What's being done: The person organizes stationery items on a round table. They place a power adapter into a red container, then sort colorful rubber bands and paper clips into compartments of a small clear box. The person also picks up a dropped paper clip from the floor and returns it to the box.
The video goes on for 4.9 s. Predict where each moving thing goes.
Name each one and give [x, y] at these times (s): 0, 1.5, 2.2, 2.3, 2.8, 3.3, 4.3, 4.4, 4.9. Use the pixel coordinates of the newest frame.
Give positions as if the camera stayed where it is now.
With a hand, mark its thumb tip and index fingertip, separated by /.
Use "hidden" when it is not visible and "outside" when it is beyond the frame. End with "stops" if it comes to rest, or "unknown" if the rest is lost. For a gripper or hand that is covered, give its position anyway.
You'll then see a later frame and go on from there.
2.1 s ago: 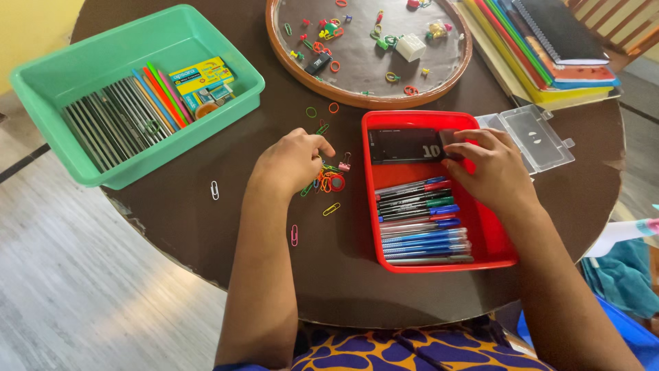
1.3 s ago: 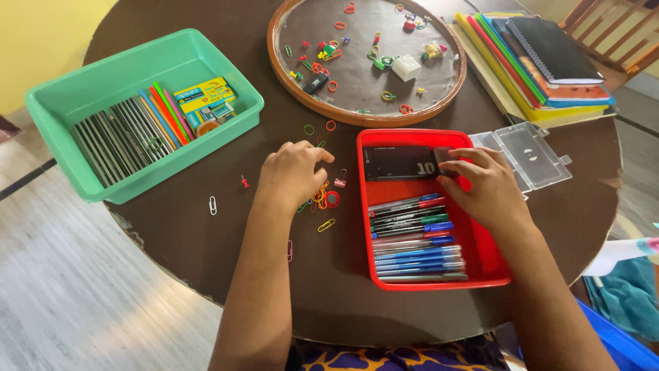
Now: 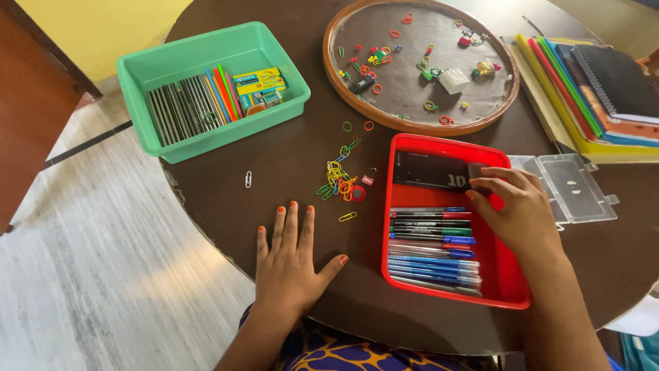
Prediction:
small black USB stick: [361, 85] [361, 85] [361, 85] [361, 85] [361, 85] [361, 85] [370, 74] [379, 73] [488, 196]
red push pin: [290, 171] [290, 171] [319, 181] [323, 179] [359, 141] [393, 105] [421, 109] stops
left hand: [344, 259]/[305, 208] [299, 209]/[247, 171] [330, 196]/[299, 164] [318, 196]/[307, 163] [316, 178]/[319, 179] [379, 106]/[389, 105] [370, 85]/[363, 70] [377, 85]/[371, 66] [474, 208]/[471, 198]
right hand: [473, 196]/[476, 181] [474, 197]/[475, 182] [475, 198]/[477, 183] [475, 198]/[477, 183] [472, 197]/[475, 182] [471, 200]/[473, 184] [477, 192]/[481, 180] [486, 187]/[487, 174] [531, 182]/[528, 166]

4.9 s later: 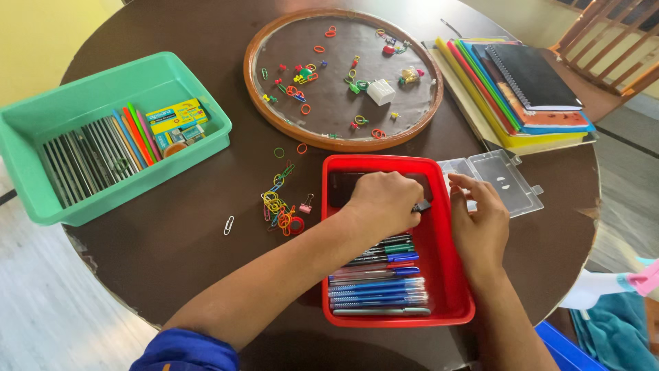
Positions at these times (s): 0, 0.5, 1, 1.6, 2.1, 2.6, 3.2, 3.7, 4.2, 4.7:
white power adapter: [381, 92] [381, 92] [381, 92] [381, 92] [389, 97] [424, 181] [398, 216] [411, 223] [415, 221] [437, 219]
small black USB stick: [421, 206] [426, 232] [433, 238] [433, 233] [433, 233] [433, 233] [431, 228] [441, 294] [442, 296] [448, 295]
left hand: [412, 218]/[408, 209] [423, 235]/[423, 213] [425, 247]/[424, 221] [421, 157]/[417, 135] [385, 105]/[383, 85] [415, 197]/[419, 167] [388, 227]/[394, 203] [402, 225]/[408, 207] [413, 237]/[422, 203] [432, 232]/[435, 202]
right hand: [457, 188]/[453, 173] [449, 188]/[449, 174] [446, 190]/[447, 178] [444, 190]/[446, 179] [440, 192]/[441, 179] [465, 186]/[478, 160] [429, 225]/[435, 206] [436, 273]/[438, 261] [432, 265]/[434, 248] [450, 260]/[449, 244]

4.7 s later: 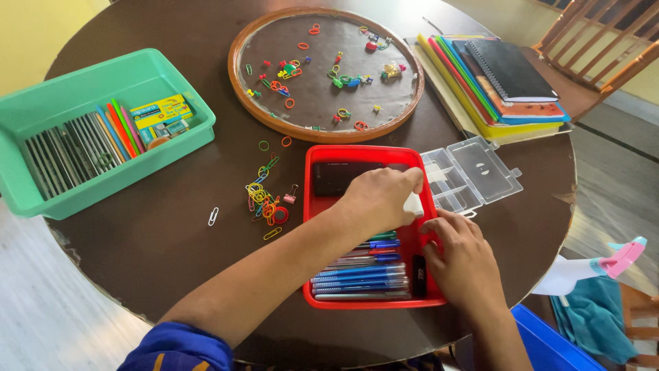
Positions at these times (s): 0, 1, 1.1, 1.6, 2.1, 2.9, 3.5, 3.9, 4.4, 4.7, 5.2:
white power adapter: [413, 205] [346, 173] [350, 174] [353, 181] stops
small black USB stick: [419, 276] [419, 276] [419, 276] [419, 276] [419, 276] [419, 276] [419, 276] [423, 275] [411, 229] [407, 219] [385, 198]
left hand: [409, 218]/[411, 190] [359, 186]/[338, 136] [361, 187]/[338, 135] [363, 192]/[332, 137] [362, 197]/[333, 140] stops
right hand: [427, 245]/[425, 230] [384, 272]/[376, 230] [365, 283]/[356, 236] [347, 299]/[316, 258] [339, 297]/[324, 244] [362, 255]/[382, 203] [428, 227]/[425, 214] [432, 296]/[430, 249] [413, 247]/[427, 230] [414, 237]/[423, 219] [394, 213]/[405, 199]

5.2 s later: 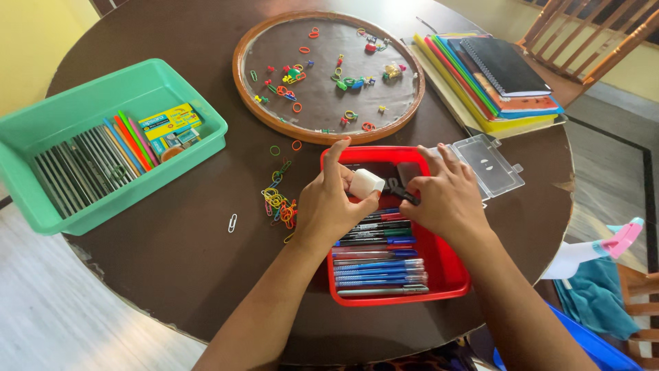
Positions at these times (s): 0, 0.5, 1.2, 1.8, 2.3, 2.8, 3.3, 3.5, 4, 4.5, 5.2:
red plastic tray: [394, 226] [394, 226] [394, 226] [403, 228] [421, 242] [473, 231] [462, 223] [448, 217] [347, 211] [197, 172] [107, 143]
white power adapter: [366, 184] [367, 184] [370, 182] [330, 154] [320, 155] [360, 187] [357, 190] stops
small black USB stick: [404, 194] [388, 201] [35, 180] stops
left hand: [375, 197]/[343, 139] [375, 199]/[346, 139] [377, 195]/[346, 141] [344, 164]/[301, 131] [331, 165]/[310, 130] [357, 199]/[362, 168] [368, 178]/[368, 154] [360, 168]/[372, 160] [288, 235]/[262, 188] [159, 229]/[102, 204] [151, 158]/[66, 190]
right hand: [403, 210]/[413, 196] [390, 205]/[387, 193] [435, 226]/[456, 185] [473, 274]/[461, 261] [510, 288]/[495, 274] [572, 296]/[553, 284] [558, 283]/[541, 268] [542, 272]/[523, 255] [456, 226]/[438, 219] [357, 244]/[344, 211] [321, 293]/[300, 276]

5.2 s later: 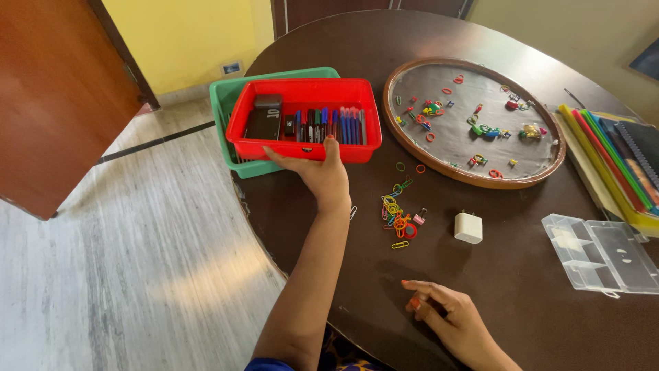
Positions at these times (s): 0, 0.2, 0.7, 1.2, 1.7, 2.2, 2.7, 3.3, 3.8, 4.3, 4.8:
red plastic tray: [304, 121] [304, 120] [301, 124] [299, 123] [312, 129] [333, 178] [328, 205] [324, 190] [308, 168] [307, 139] [306, 149]
green plastic tray: [229, 113] [229, 113] [229, 113] [229, 113] [229, 113] [229, 113] [229, 113] [229, 113] [302, 89] [303, 71] [299, 75]
left hand: [329, 140]/[264, 146] [330, 142]/[265, 147] [322, 137]/[260, 148] [316, 133]/[259, 148] [322, 151]/[255, 157] [331, 227]/[271, 210] [352, 265]/[292, 232] [294, 252]/[254, 214] [273, 224]/[244, 192] [278, 184]/[250, 155] [280, 208]/[237, 181]
right hand: [419, 305]/[403, 282] [417, 304]/[404, 284] [416, 308]/[403, 290] [414, 307]/[402, 290] [416, 307]/[403, 289] [413, 297]/[400, 280] [395, 265]/[405, 225] [401, 211]/[388, 205] [377, 194]/[370, 188] [370, 174]/[365, 152] [376, 208]/[390, 162]

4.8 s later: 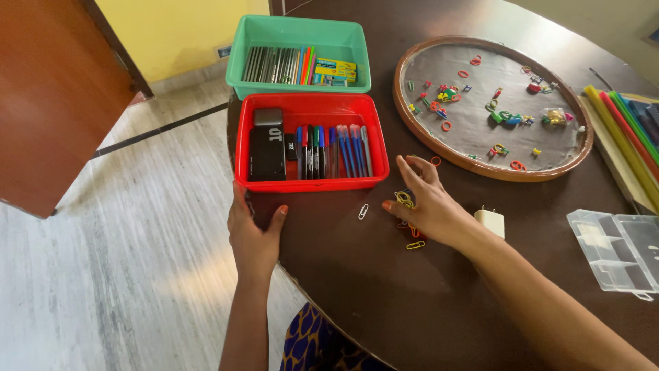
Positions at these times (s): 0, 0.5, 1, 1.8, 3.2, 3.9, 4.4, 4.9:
white power adapter: [490, 223] [491, 240] [517, 325] [583, 325] [578, 306] stops
left hand: [283, 208]/[236, 180] [316, 250]/[277, 215] [491, 350]/[473, 261] [564, 342]/[605, 303] outside outside [632, 362]/[648, 271] outside
right hand: [386, 207]/[401, 157] [484, 257]/[485, 217] [508, 348]/[518, 303] outside/[629, 341] outside outside outside outside

